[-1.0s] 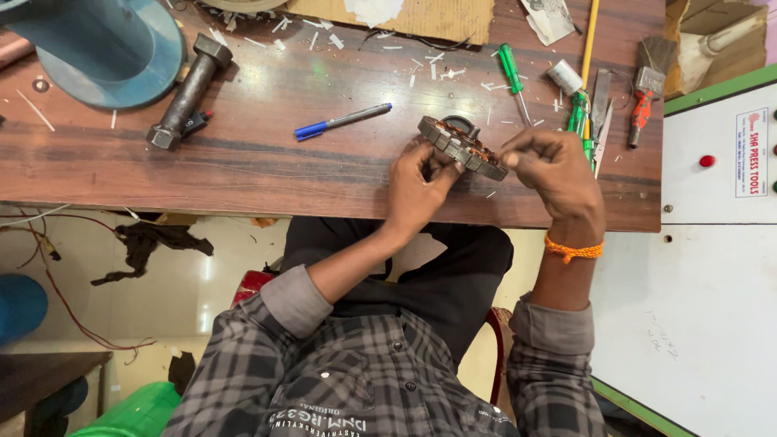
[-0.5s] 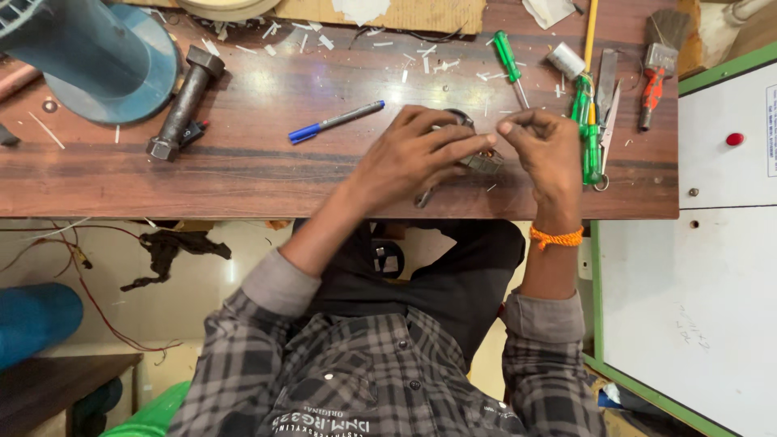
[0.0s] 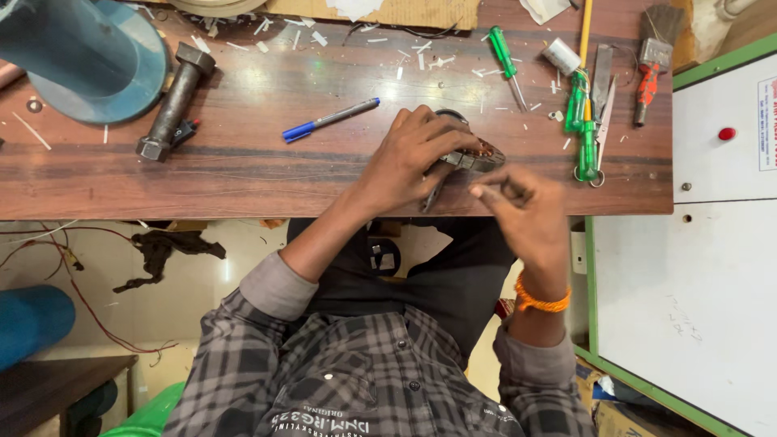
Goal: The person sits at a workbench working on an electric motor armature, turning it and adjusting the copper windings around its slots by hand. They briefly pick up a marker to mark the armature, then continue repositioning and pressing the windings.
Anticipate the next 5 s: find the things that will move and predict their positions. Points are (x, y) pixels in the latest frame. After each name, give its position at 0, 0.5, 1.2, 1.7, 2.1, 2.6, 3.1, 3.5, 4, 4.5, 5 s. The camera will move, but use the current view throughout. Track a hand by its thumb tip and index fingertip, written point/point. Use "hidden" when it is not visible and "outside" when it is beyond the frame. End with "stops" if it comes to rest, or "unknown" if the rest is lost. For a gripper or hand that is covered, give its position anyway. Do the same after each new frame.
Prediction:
thin copper wire strand: (472, 185) (463, 201) (471, 132) (494, 118) (506, 172) (453, 202) (476, 161) (469, 143) (497, 151) (520, 158) (496, 179)
left hand: (450, 166)/(476, 141) (451, 196)/(468, 179) (457, 166)/(449, 171) (459, 172)/(452, 166) (461, 175)/(484, 122) (453, 207)/(470, 185) (452, 180)/(449, 169) (456, 183)/(457, 179) (457, 166)/(455, 166) (466, 169)/(506, 132) (461, 184)/(493, 156)
right hand: (477, 190)/(481, 187) (465, 214)/(469, 204) (477, 127)/(480, 127) (501, 117)/(505, 117) (520, 182)/(518, 175) (456, 204)/(458, 202) (485, 161)/(493, 162) (490, 139)/(483, 136) (478, 94)/(467, 75) (534, 152)/(534, 150) (464, 194)/(465, 189)

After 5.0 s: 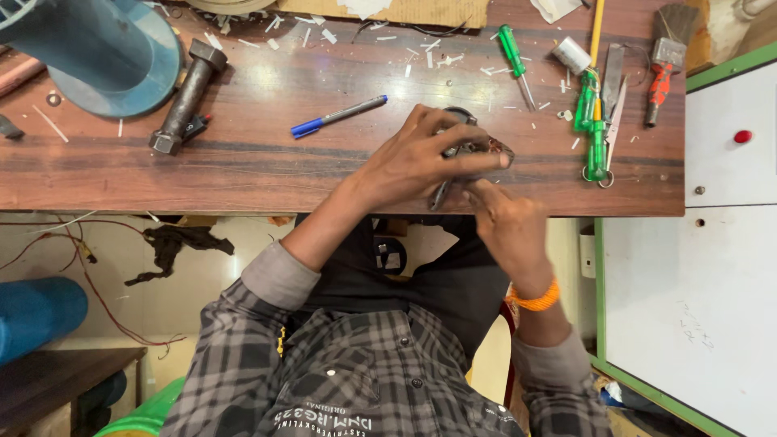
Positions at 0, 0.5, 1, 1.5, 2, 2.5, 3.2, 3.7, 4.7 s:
thin copper wire strand: (503, 179) (477, 202) (478, 125) (526, 156) (507, 181) (486, 208) (502, 131) (475, 185) (471, 141)
left hand: (468, 183)/(501, 155) (460, 186)/(458, 176) (462, 162)/(459, 166) (475, 167)/(509, 135) (469, 200)/(493, 175) (468, 179)/(461, 174) (475, 189)/(473, 176) (471, 173)/(488, 135) (458, 171)/(449, 169)
right hand: (471, 193)/(472, 188) (483, 230)/(491, 220) (488, 121)/(492, 117) (540, 157)/(541, 151) (474, 195)/(478, 189) (499, 221)/(503, 215) (508, 128)/(511, 124) (482, 190)/(489, 188) (483, 139)/(487, 132)

